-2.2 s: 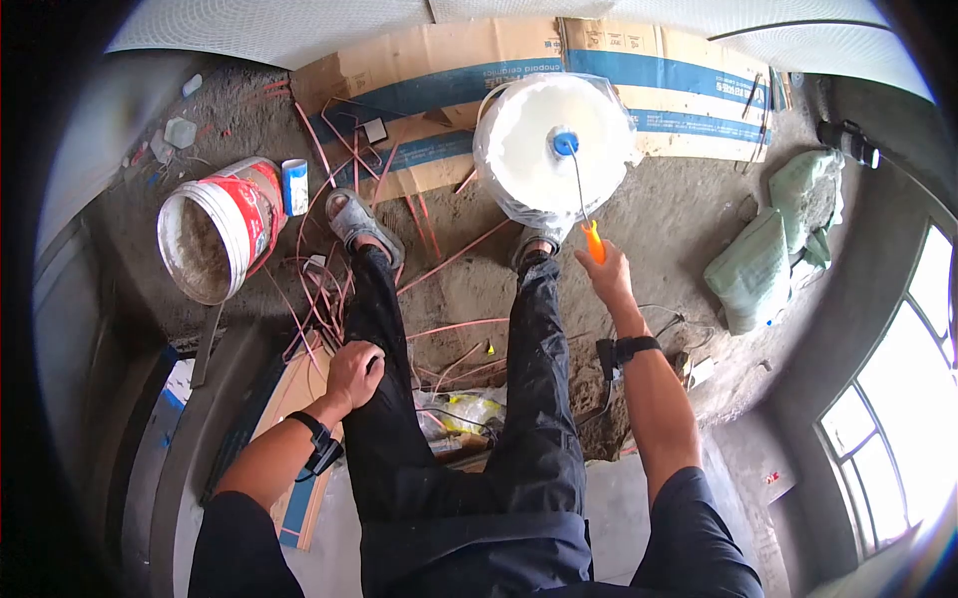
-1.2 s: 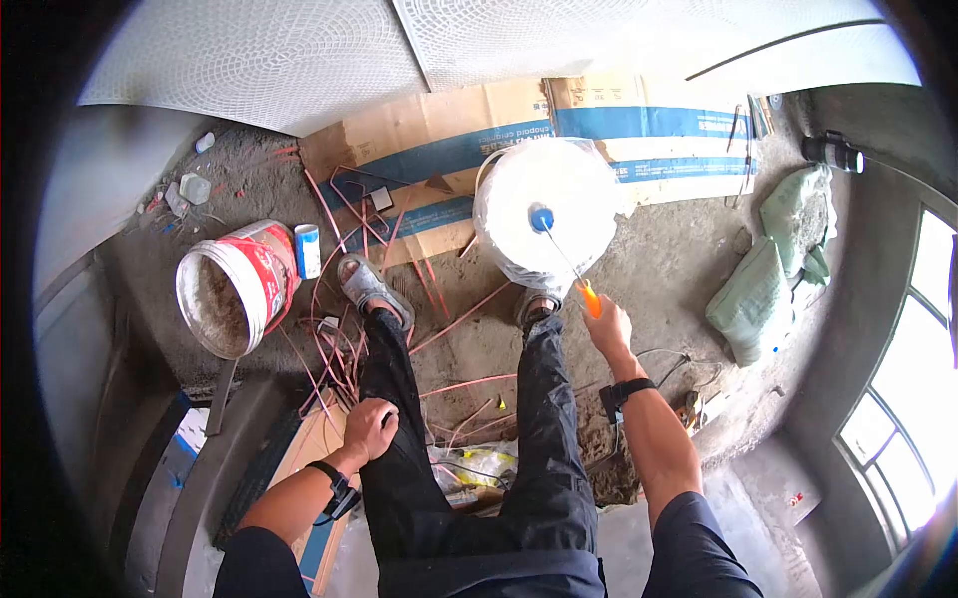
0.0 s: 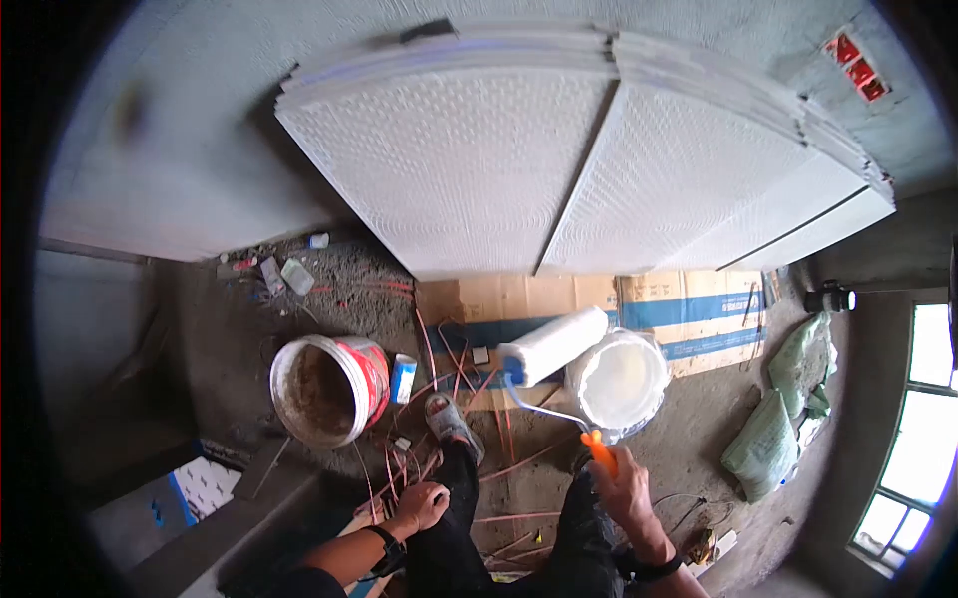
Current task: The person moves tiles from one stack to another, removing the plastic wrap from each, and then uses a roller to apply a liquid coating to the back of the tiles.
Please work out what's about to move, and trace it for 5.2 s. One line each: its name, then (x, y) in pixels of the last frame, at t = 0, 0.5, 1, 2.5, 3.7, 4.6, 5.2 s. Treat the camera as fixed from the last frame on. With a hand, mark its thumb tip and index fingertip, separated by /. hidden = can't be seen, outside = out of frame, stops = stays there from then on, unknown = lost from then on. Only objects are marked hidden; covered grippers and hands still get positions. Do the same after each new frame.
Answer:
paint roller with orange handle: (551, 348) (462, 131) (483, 169) (470, 271) (428, 263) (355, 142) (406, 114)
left hand: (448, 497)/(445, 495) (411, 508)/(414, 499) (407, 503)/(411, 493) (426, 483)/(429, 480) (394, 489)/(399, 485) (398, 529)/(403, 523) (401, 523)/(403, 513)
right hand: (595, 465)/(606, 454) (467, 321)/(493, 286) (458, 304)/(487, 282) (471, 320)/(483, 327) (411, 325)/(425, 322) (332, 296)/(355, 278) (378, 302)/(402, 277)

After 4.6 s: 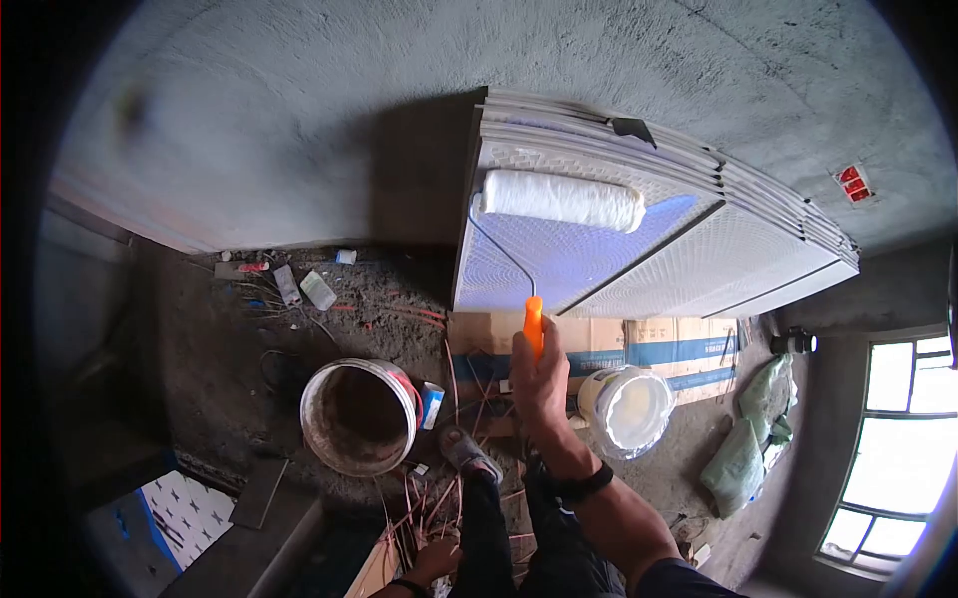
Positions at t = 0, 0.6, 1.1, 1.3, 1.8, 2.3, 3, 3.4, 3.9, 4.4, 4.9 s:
paint roller with orange handle: (560, 202) (629, 205) (610, 237) (598, 259) (668, 208) (625, 249) (573, 291) (552, 305) (540, 314) (520, 314) (488, 314)
left hand: (463, 551)/(461, 545) (468, 544)/(461, 536) (470, 533)/(464, 525) (474, 531)/(466, 523) (481, 531)/(473, 522) (483, 532)/(475, 522) (504, 520)/(495, 508) (510, 503)/(500, 496) (503, 485)/(496, 481) (500, 493)/(493, 487) (482, 491)/(478, 485)
right hand: (523, 337)/(533, 322) (594, 347)/(601, 328) (585, 344)/(588, 332) (580, 351)/(586, 341) (639, 334)/(646, 315) (605, 347)/(611, 337) (562, 354)/(567, 349) (543, 358)/(548, 354) (532, 354)/(536, 354) (513, 362)/(517, 363) (473, 355)/(480, 356)

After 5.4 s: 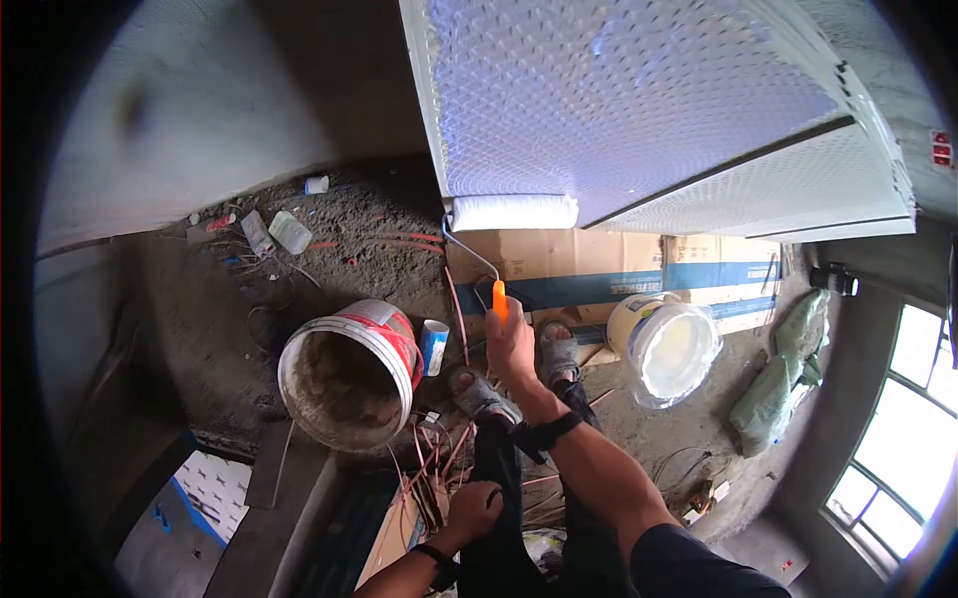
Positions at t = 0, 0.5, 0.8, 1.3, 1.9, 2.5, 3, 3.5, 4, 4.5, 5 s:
paint roller with orange handle: (513, 214) (513, 213) (543, 178) (733, 247) (859, 266) (896, 199) (828, 203) (746, 221) (677, 234) (643, 238) (687, 228)
left hand: (500, 499)/(498, 489) (496, 504)/(493, 495) (496, 510)/(491, 500) (498, 533)/(491, 511) (583, 515)/(566, 497) (614, 512)/(598, 493) (609, 512)/(598, 493) (615, 481)/(609, 467) (647, 470)/(638, 459) stops
right hand: (493, 312)/(507, 301) (494, 313)/(505, 303) (516, 335)/(527, 316) (702, 423)/(696, 399) (825, 396)/(818, 376) (871, 328)/(859, 312) (814, 317)/(801, 306) (736, 299)/(727, 298) (671, 278)/(666, 284) (638, 268)/(638, 274) (679, 288)/(675, 291)

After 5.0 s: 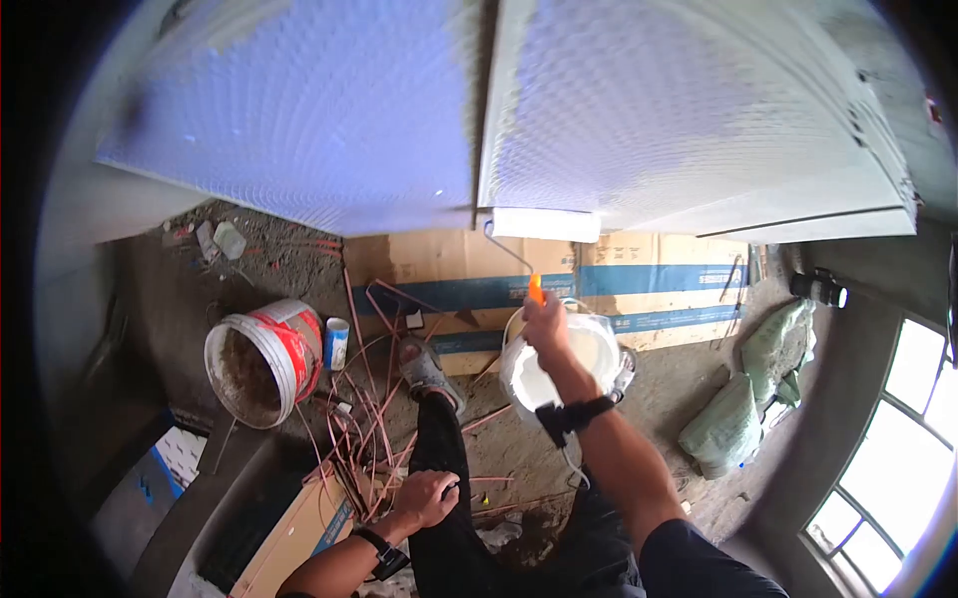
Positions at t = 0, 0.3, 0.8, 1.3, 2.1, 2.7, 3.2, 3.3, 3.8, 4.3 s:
paint roller with orange handle: (545, 226) (608, 196) (795, 156) (752, 169) (612, 230) (594, 236) (664, 223) (682, 215) (813, 178) (750, 233)
left hand: (457, 490)/(456, 480) (472, 494)/(469, 485) (486, 496)/(483, 488) (490, 494)/(485, 486) (489, 485)/(483, 479) (488, 482)/(486, 474) (491, 485)/(485, 479) stops
right hand: (527, 298)/(531, 300) (571, 337)/(579, 320) (711, 375)/(722, 339) (703, 348)/(699, 326) (603, 296)/(600, 296) (588, 277)/(587, 284) (646, 313)/(644, 304) (661, 323)/(660, 310) (761, 358)/(765, 329) (713, 398)/(714, 370)

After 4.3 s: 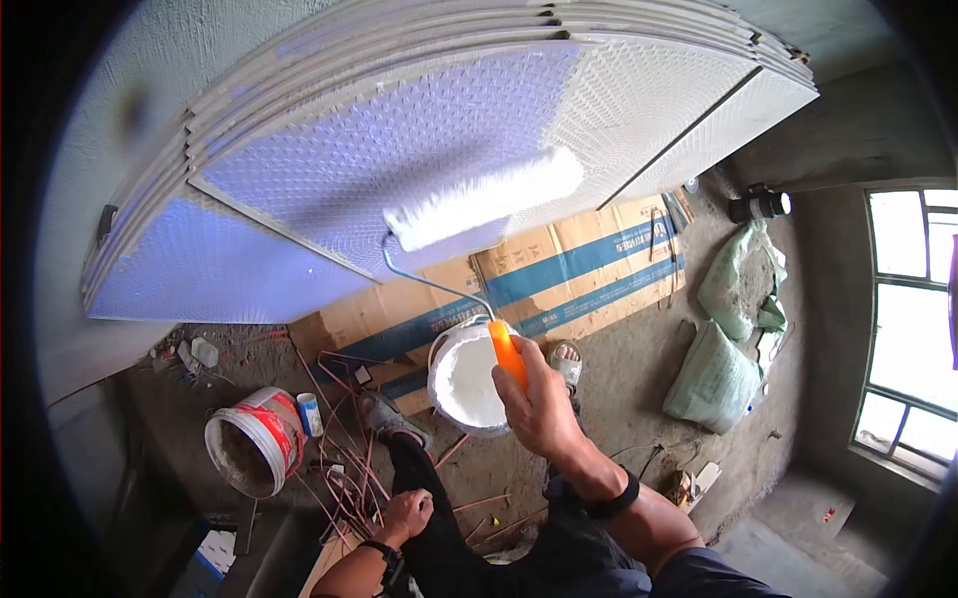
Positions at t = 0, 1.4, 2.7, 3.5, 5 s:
paint roller with orange handle: (482, 202) (458, 260) (618, 269) (547, 234) (675, 80)
left hand: (430, 501)/(429, 497) (416, 494)/(417, 488) (511, 509)/(499, 499) (572, 476)/(567, 473) (557, 517)/(544, 516)
right hand: (500, 371)/(508, 342) (459, 290)/(464, 297) (670, 319)/(673, 307) (577, 270)/(579, 270) (731, 205)/(724, 203)

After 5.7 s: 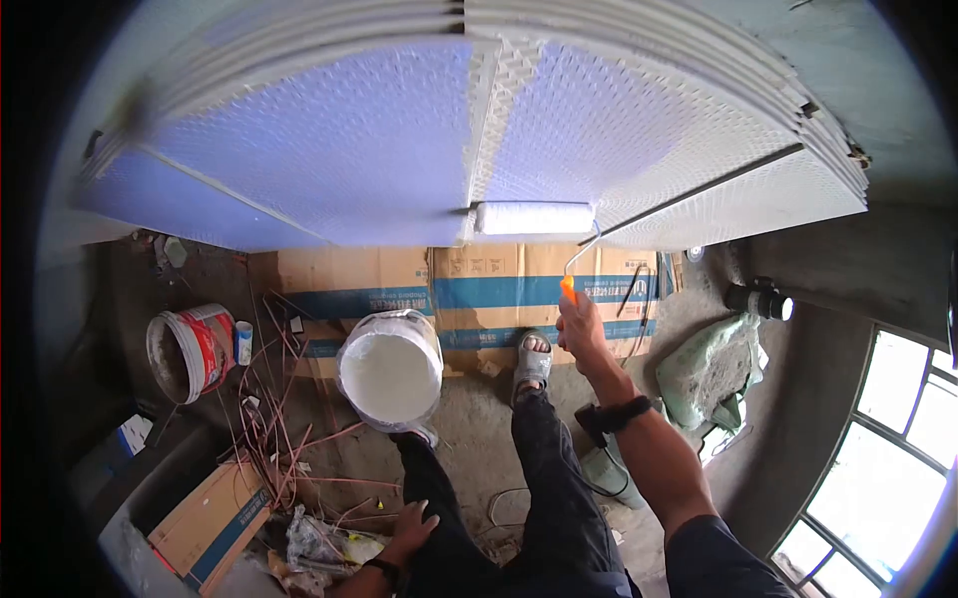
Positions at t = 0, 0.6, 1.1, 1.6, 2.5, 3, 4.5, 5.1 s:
paint roller with orange handle: (534, 218) (509, 248) (505, 245) (523, 227) (617, 130) (718, 91) (752, 159) (713, 179)
left hand: (438, 520)/(424, 501) (432, 498)/(426, 490) (427, 497)/(423, 489) (418, 498)/(415, 489) (399, 520)/(394, 510) (406, 516)/(398, 506) (496, 482)/(481, 471) (493, 476)/(481, 468)
right hand: (564, 295)/(560, 304) (521, 287)/(522, 297) (523, 283)/(523, 295) (557, 292)/(551, 302) (674, 314)/(652, 321) (771, 351)/(726, 342) (780, 304)/(749, 299) (745, 300)/(717, 298)

